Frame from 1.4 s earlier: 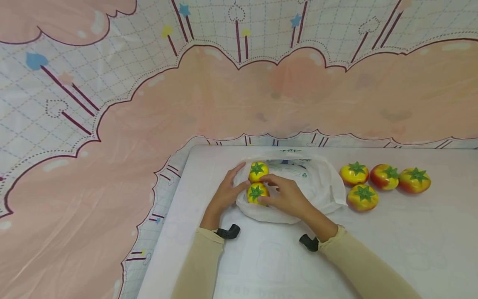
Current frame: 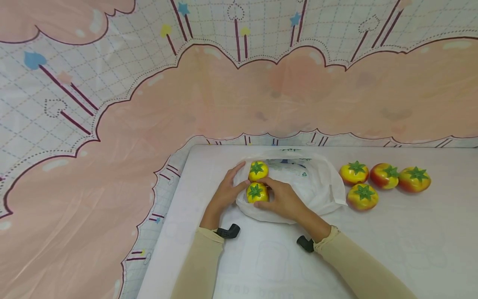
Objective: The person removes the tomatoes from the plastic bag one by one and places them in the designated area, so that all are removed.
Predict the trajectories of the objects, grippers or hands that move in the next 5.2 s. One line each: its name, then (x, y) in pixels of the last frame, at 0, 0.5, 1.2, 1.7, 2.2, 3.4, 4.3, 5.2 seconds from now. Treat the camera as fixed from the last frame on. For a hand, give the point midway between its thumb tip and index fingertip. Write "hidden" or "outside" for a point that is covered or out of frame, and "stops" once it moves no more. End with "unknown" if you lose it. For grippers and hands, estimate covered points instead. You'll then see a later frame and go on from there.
yellow-red tomato: (257, 194) (258, 193) (261, 192) (269, 189) (280, 182) (311, 175) (334, 174) (364, 177)
right hand: (251, 193) (252, 193) (255, 192) (262, 188) (273, 182) (307, 173) (331, 171) (362, 176)

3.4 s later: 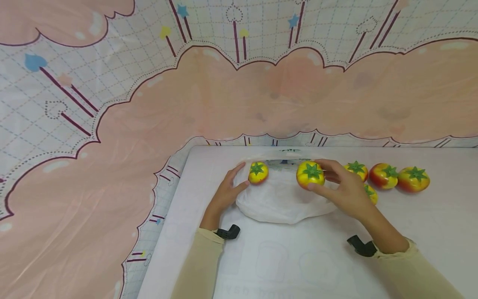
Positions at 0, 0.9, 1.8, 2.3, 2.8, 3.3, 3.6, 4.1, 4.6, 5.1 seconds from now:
yellow-red tomato: (311, 175) (334, 174) (363, 177) (380, 180) (389, 185) (394, 189) (394, 191) (395, 196) (394, 199) (392, 200)
right hand: (306, 173) (331, 172) (361, 176) (376, 179) (387, 182) (391, 186) (392, 188) (395, 192) (393, 196) (393, 198)

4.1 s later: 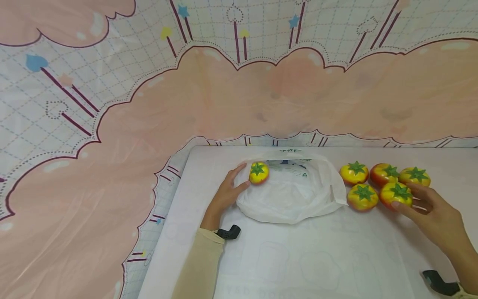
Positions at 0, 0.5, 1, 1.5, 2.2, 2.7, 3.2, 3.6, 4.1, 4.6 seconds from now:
right hand: (395, 192) (393, 196) (394, 198) (394, 198) (393, 195) (396, 188) (382, 180) (365, 176) (345, 173) (328, 172)

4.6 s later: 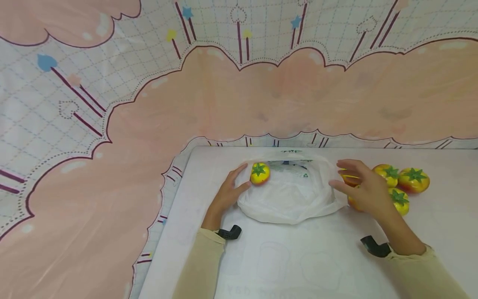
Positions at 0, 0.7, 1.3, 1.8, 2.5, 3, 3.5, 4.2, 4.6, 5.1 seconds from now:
right hand: (329, 172) (299, 165) (282, 167) (270, 170) (259, 172) (255, 171) (255, 172) (254, 173) (255, 175) (261, 176)

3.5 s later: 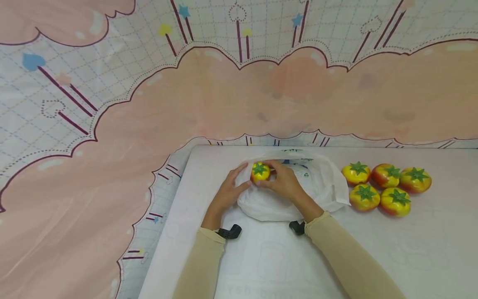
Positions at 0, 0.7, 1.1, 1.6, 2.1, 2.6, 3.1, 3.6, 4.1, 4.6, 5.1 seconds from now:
yellow-red tomato: (260, 173) (260, 173) (261, 176) (266, 177) (273, 177) (281, 175) (290, 173) (301, 175) (314, 175) (332, 174) (353, 172)
right hand: (254, 173) (254, 174) (254, 177) (260, 178) (266, 178) (275, 175) (284, 172) (295, 174) (309, 174) (328, 173) (349, 171)

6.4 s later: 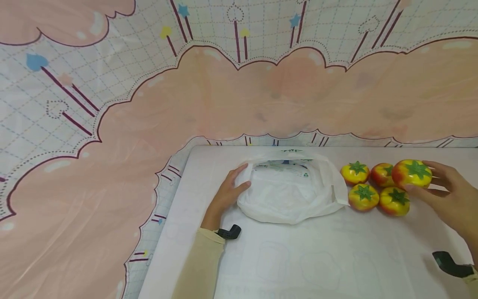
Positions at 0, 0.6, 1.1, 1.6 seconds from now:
yellow-red tomato: (412, 175) (428, 184) (431, 196) (430, 203)
right hand: (409, 172) (427, 181) (434, 191) (431, 199)

